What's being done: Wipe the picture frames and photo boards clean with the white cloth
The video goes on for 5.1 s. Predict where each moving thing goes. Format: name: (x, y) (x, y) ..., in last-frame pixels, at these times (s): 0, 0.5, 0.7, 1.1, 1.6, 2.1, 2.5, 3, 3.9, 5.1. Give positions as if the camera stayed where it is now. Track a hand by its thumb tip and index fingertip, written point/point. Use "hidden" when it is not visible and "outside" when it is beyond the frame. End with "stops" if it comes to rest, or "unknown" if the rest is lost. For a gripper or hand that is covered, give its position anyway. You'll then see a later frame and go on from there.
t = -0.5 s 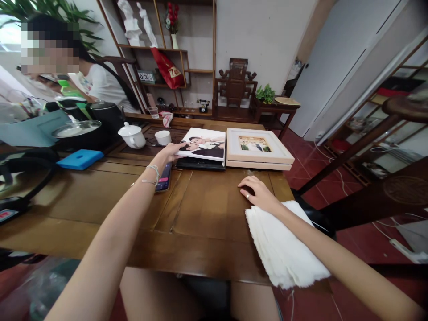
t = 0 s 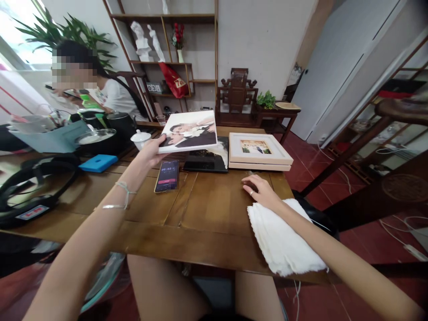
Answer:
white wedding photo board: (206, 171) (203, 217) (209, 222) (223, 211) (221, 210) (235, 216) (232, 216) (235, 213) stops
white cloth: (285, 236) (285, 236) (285, 236) (285, 236) (307, 226) (315, 234) (299, 232) (296, 231) (292, 227) (291, 222)
right hand: (246, 186)/(242, 184) (273, 178)/(253, 184) (265, 212)/(267, 212) (289, 244)/(273, 219) (318, 243)/(309, 218) (332, 235)/(325, 226) (315, 230)/(303, 222) (312, 231)/(295, 219) (303, 223)/(296, 213) (304, 220)/(295, 210)

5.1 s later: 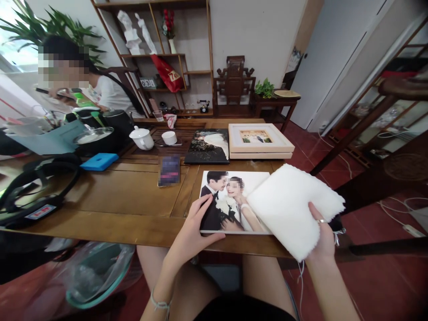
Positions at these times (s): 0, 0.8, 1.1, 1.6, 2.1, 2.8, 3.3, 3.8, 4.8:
white cloth: (294, 207) (334, 187) (268, 186) (267, 185) (266, 177) (261, 176) (302, 171) (289, 173) (268, 176)
left hand: (222, 232)/(216, 198) (225, 233)/(219, 199) (226, 234)/(217, 199) (215, 207)/(217, 192) (215, 204)/(217, 184) stops
right hand: (307, 203)/(298, 196) (328, 195)/(337, 180) (280, 201)/(264, 185) (275, 201)/(261, 185) (280, 194)/(267, 174) (265, 191)/(253, 174) (305, 175)/(303, 159) unknown

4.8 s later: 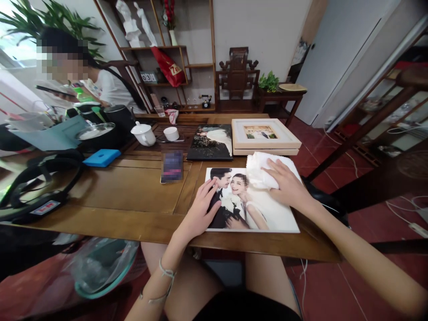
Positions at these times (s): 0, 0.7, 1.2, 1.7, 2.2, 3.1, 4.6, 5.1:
white cloth: (273, 173) (270, 174) (260, 200) (260, 203) (268, 174) (267, 195) (249, 245) (248, 238)
right hand: (272, 190)/(260, 171) (265, 192)/(254, 171) (271, 221)/(244, 195) (265, 223)/(240, 197) (266, 191)/(253, 172) (268, 215)/(247, 190) (234, 271)/(222, 230) (239, 261)/(224, 224)

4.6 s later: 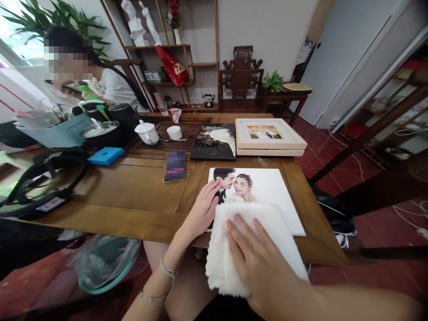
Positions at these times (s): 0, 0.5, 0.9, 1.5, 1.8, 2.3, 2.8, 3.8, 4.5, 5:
white cloth: (253, 247) (251, 240) (262, 174) (260, 174) (269, 200) (262, 178) (263, 189) (274, 204) (276, 197) (265, 189)
right hand: (238, 273)/(225, 232) (242, 263)/(227, 225) (248, 187)/(244, 172) (256, 185)/(245, 168) (270, 221)/(250, 198) (249, 197)/(240, 176) (275, 206)/(251, 194) (268, 227)/(254, 195) (274, 218)/(257, 189) (262, 209)/(247, 182)

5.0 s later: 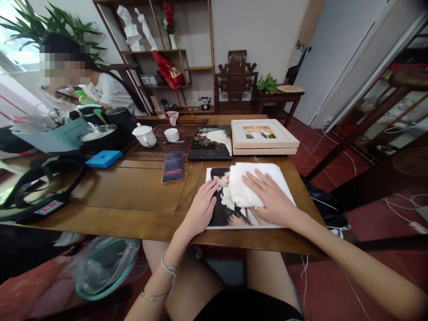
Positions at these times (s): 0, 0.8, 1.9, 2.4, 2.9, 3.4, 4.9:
white cloth: (261, 185) (263, 172) (245, 211) (253, 200) (256, 193) (224, 167) (251, 226)
right hand: (259, 205)/(244, 179) (262, 189)/(247, 169) (231, 239)/(223, 204) (239, 222)/(234, 192) (254, 214)/(239, 189) (214, 179)/(211, 167) (254, 254)/(228, 217)

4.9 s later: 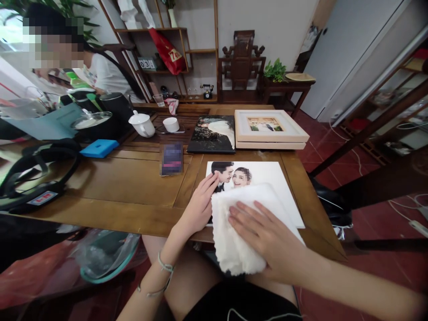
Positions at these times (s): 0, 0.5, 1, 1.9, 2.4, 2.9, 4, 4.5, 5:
white cloth: (253, 226) (275, 189) (265, 171) (274, 169) (279, 226) (272, 173) (250, 217) (257, 195) (264, 183)
right hand: (255, 255)/(229, 216) (271, 214)/(254, 186) (260, 189)/(248, 168) (271, 185)/(259, 166) (279, 250)/(254, 217) (259, 191)/(249, 167) (251, 245)/(229, 205) (247, 222)/(236, 187) (253, 203)/(246, 176)

